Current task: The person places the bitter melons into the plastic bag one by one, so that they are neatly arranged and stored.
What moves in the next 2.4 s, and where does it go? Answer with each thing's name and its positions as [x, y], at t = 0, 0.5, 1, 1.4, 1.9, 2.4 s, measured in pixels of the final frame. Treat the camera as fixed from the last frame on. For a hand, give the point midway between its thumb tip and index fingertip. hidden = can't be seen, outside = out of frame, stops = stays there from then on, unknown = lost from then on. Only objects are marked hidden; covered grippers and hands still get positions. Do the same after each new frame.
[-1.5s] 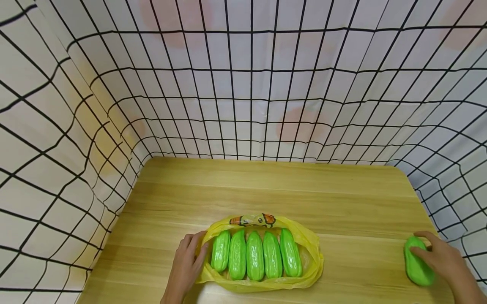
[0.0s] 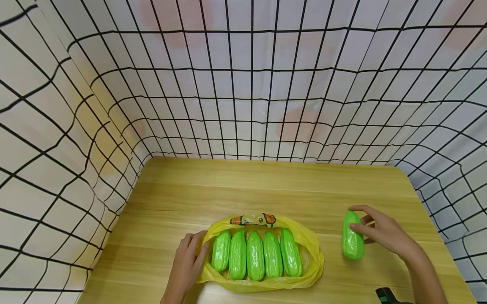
green bitter melon: [352, 236] [331, 232] [308, 236] [291, 248] [286, 254] hidden
right hand: [350, 216] [328, 212] [304, 216] [286, 227] [279, 235] unknown

